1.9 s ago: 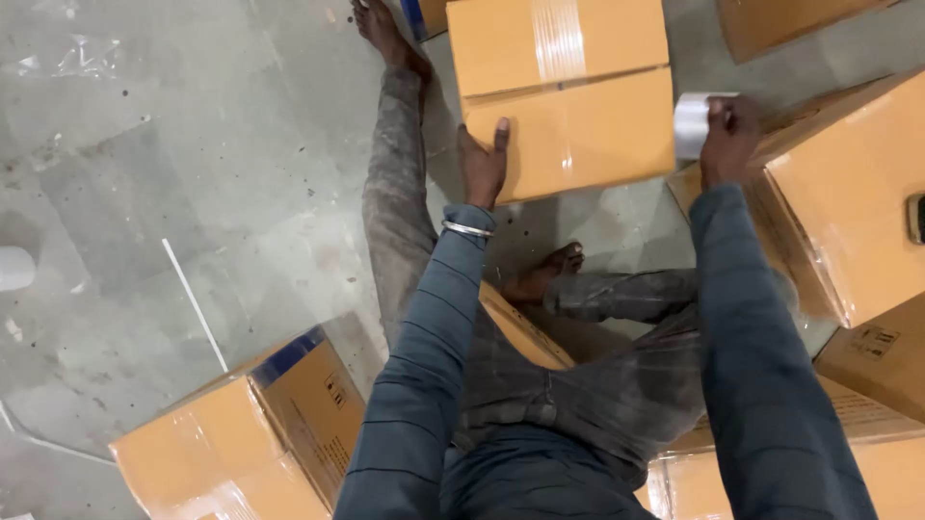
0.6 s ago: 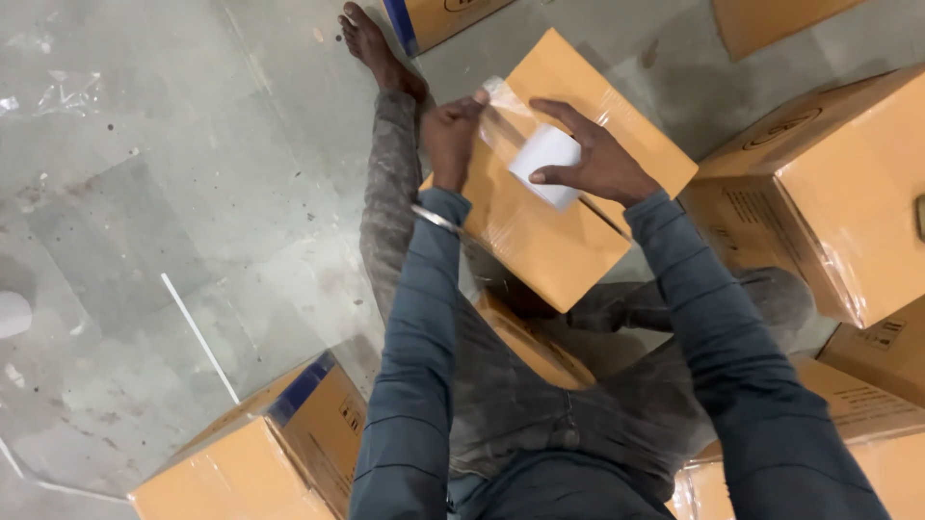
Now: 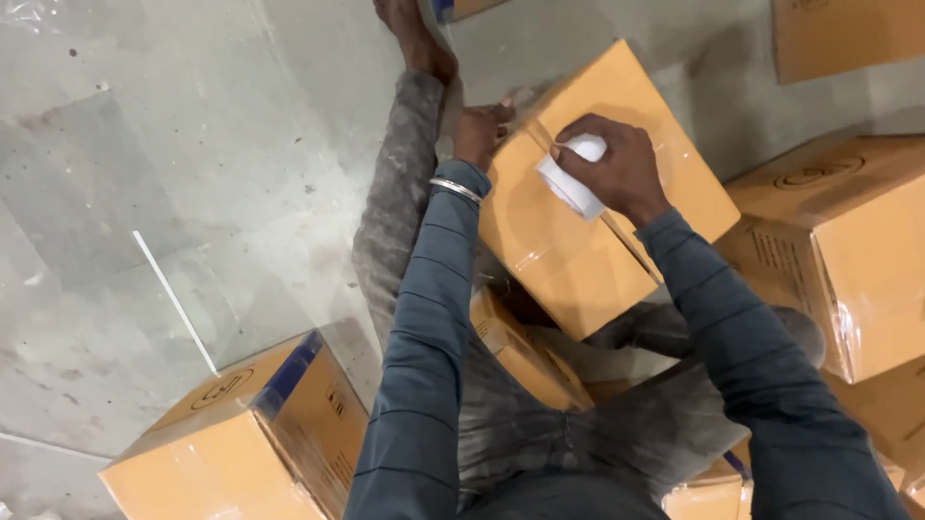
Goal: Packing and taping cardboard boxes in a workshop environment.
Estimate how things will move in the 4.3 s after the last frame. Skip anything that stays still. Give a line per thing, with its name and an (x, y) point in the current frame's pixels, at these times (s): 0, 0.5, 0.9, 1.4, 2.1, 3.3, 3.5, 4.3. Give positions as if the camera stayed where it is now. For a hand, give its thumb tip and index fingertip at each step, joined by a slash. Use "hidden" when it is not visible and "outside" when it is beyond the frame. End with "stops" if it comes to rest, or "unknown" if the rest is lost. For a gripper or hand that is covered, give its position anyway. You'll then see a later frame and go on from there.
brown cardboard box: (600, 191) (600, 191) (600, 191) (602, 179) (604, 166) (540, 150) (557, 147) (537, 141)
roll of clear packing tape: (574, 176) (575, 174) (574, 161) (572, 150) (621, 264) (611, 245) (613, 243) hidden
left hand: (507, 101)/(512, 117) (519, 125)/(507, 155) (511, 114)/(505, 111) unknown
right hand: (555, 153)/(565, 143) (554, 147)/(564, 141) (555, 138)/(561, 132) (566, 158)/(566, 126) (609, 249)/(609, 247) (602, 226)/(602, 224) (602, 225)/(603, 223) (596, 224)/(618, 195)

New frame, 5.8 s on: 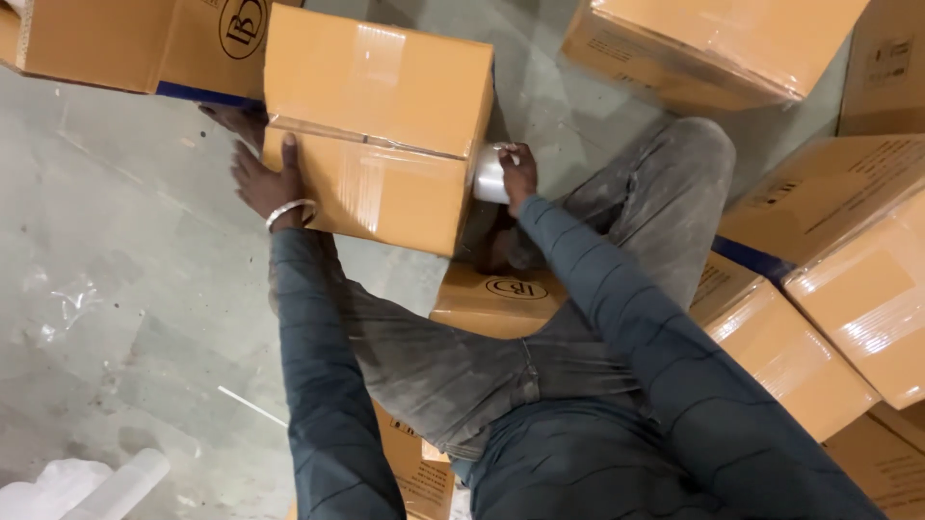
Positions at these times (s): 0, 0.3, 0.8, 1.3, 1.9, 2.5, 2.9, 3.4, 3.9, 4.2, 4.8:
brown cardboard box: (376, 139) (385, 134) (385, 104) (387, 97) stops
roll of clear packing tape: (491, 173) (502, 143) outside (470, 86) (481, 80) (477, 73) (533, 127) (543, 167) (545, 159) (547, 163) (539, 161)
left hand: (291, 130)/(246, 131) (299, 140)/(271, 144) (352, 179)/(324, 181) (445, 71)/(438, 56) outside outside outside (459, 26)/outside (450, 0)/outside outside (530, 112)/(504, 103)
right hand: (506, 148)/(508, 147) (499, 134)/(509, 122) (465, 10)/outside (463, 85)/(452, 30) (471, 116)/(476, 34) (465, 100)/(468, 34) (523, 149)/(520, 91) (532, 157)/(538, 154) (533, 154)/(541, 153) (535, 152)/(542, 150) (528, 147)/(534, 145)

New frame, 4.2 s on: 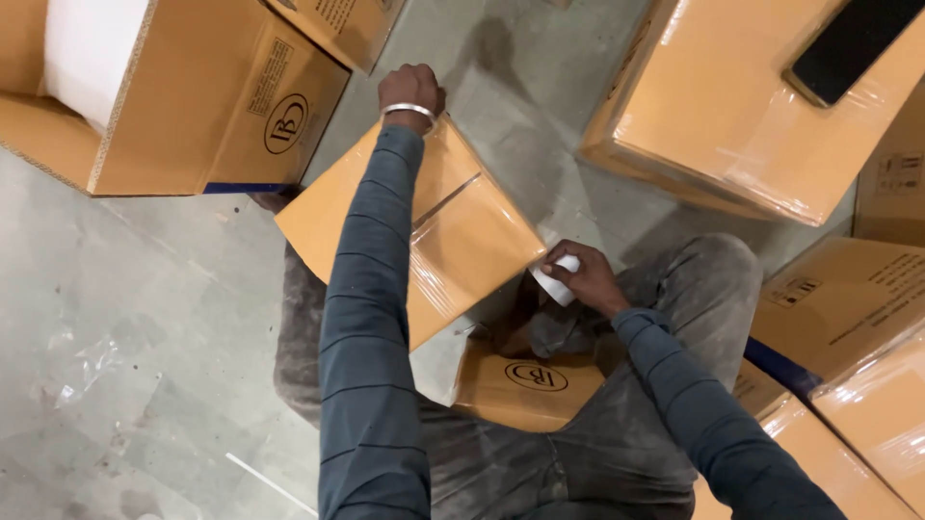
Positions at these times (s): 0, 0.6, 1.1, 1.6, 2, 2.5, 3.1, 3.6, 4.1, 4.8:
brown cardboard box: (410, 224) (410, 224) (410, 224) (410, 224) (410, 224) (410, 224) (410, 224) (410, 224) (410, 224) (387, 230)
roll of clear packing tape: (558, 277) (550, 274) (555, 266) (553, 270) (560, 262) (549, 268) (580, 250) (706, 241) (681, 238) (513, 276)
left hand: (444, 90)/(425, 83) (541, 233)/(514, 218) (522, 205)/(504, 184) (558, 251)/(537, 238) (569, 246)/(566, 228) (557, 225)/(553, 221) (545, 201)/(542, 201) (524, 228)/(523, 201) (580, 279)/(583, 253) (393, 281)/(345, 275)
right hand: (545, 267)/(552, 264) (538, 261)/(544, 258) (541, 258)/(546, 256) (542, 262)/(546, 251) (549, 252)/(550, 231) (539, 242)/(557, 212) (565, 246)/(566, 236) (734, 232)/(721, 231) (700, 231)/(695, 225) (527, 270)/(521, 263)

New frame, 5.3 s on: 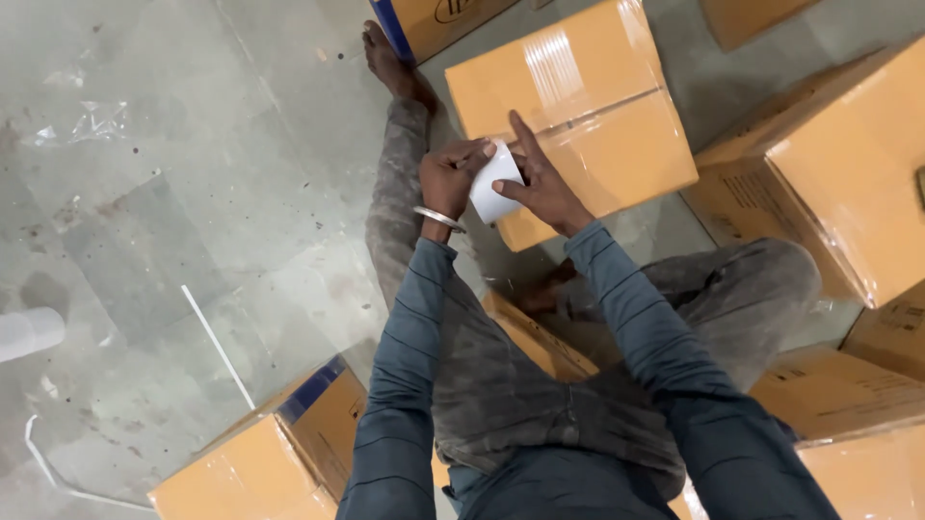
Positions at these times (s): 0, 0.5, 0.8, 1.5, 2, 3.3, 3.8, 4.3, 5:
roll of clear packing tape: (494, 182) (509, 183) (503, 178) (507, 171) (535, 251) (548, 227) (546, 245) (539, 254) (529, 267)
left hand: (489, 147)/(486, 145) (465, 58)/(460, 73) (468, 72)/(458, 87) (444, 82)/(456, 110) (457, 70)/(457, 78) (546, 161)/(492, 149) (551, 231)/(548, 216) (550, 218)/(544, 218) (554, 221)/(548, 221)
right hand: (495, 189)/(504, 135) (496, 197)/(509, 152) (489, 185)/(500, 148) (494, 174)/(506, 139) (524, 257)/(533, 224) (535, 223)/(538, 214) (533, 242)/(544, 220) (531, 235)/(533, 224) (543, 239)/(543, 232)

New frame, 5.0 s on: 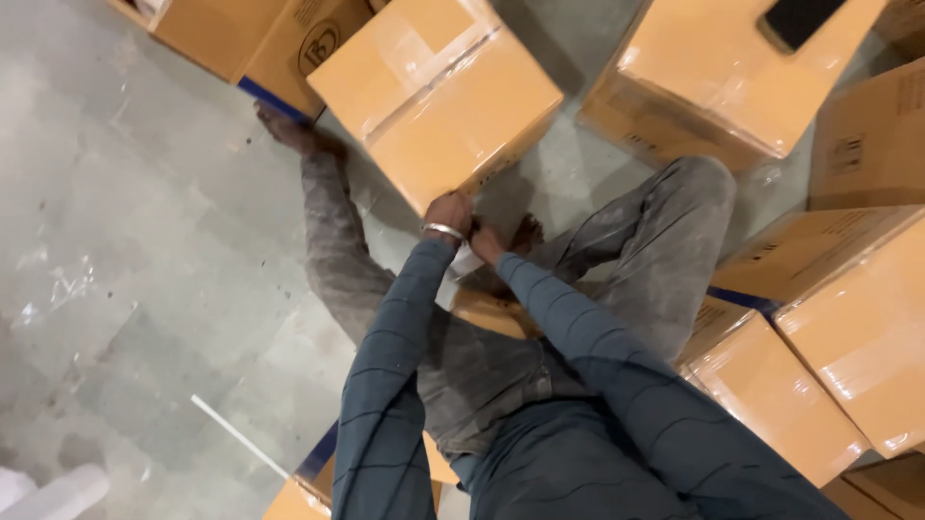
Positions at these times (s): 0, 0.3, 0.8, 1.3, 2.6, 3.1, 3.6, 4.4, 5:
brown cardboard box: (434, 87) (434, 87) (434, 87) (434, 87) (452, 105) (428, 126) (420, 133) stops
roll of clear packing tape: (467, 257) (502, 241) (490, 115) (493, 126) (515, 156) (527, 136) (548, 162) (526, 158) (529, 159)
left hand: (465, 208)/(461, 210) (460, 202)/(456, 207) (454, 223)/(461, 195) (411, 223)/(407, 217) (393, 153)/(399, 148) (402, 172)/(348, 176) (552, 137)/(545, 126) (500, 87)/(483, 93) (484, 95)/(469, 84)
right hand: (467, 226)/(466, 220) (488, 244)/(483, 236) (454, 144)/(456, 140) (455, 149)/(459, 147) (489, 189)/(484, 175) (524, 152)/(518, 143) (561, 133)/(552, 121) (542, 156)/(543, 138) (541, 158)/(544, 136)

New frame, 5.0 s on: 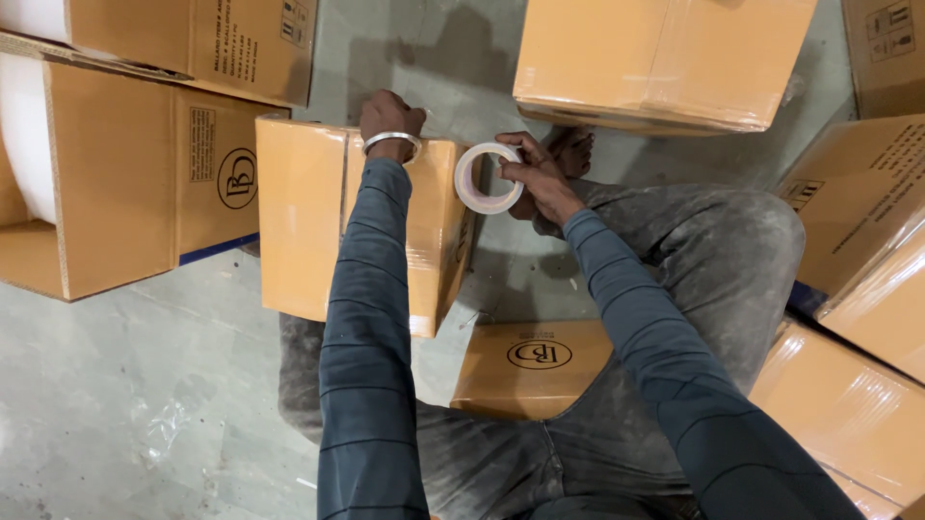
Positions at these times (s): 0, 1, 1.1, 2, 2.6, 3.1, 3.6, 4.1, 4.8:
brown cardboard box: (358, 224) (370, 225) (366, 221) (310, 271) (321, 274) (317, 274) (358, 280) (339, 280) (340, 246)
roll of clear packing tape: (488, 178) (502, 179) (500, 176) (322, 137) (485, 226) (474, 251) (488, 280) (488, 280) (480, 208)
left hand: (421, 112)/(401, 107) (318, 130)/(295, 119) (300, 176)/(254, 158) (383, 221)/(341, 198) (377, 216)/(338, 193) (379, 212)/(338, 190) (375, 177)/(362, 180) (468, 247)/(453, 228) (285, 277)/(234, 276)
right hand: (502, 171)/(497, 142) (507, 168)/(511, 140) (505, 176)/(520, 141) (334, 144)/(329, 107) (495, 214)/(491, 216) (479, 244)/(478, 242) (487, 263)/(488, 241) (483, 262)/(490, 232) (484, 196)/(508, 172)

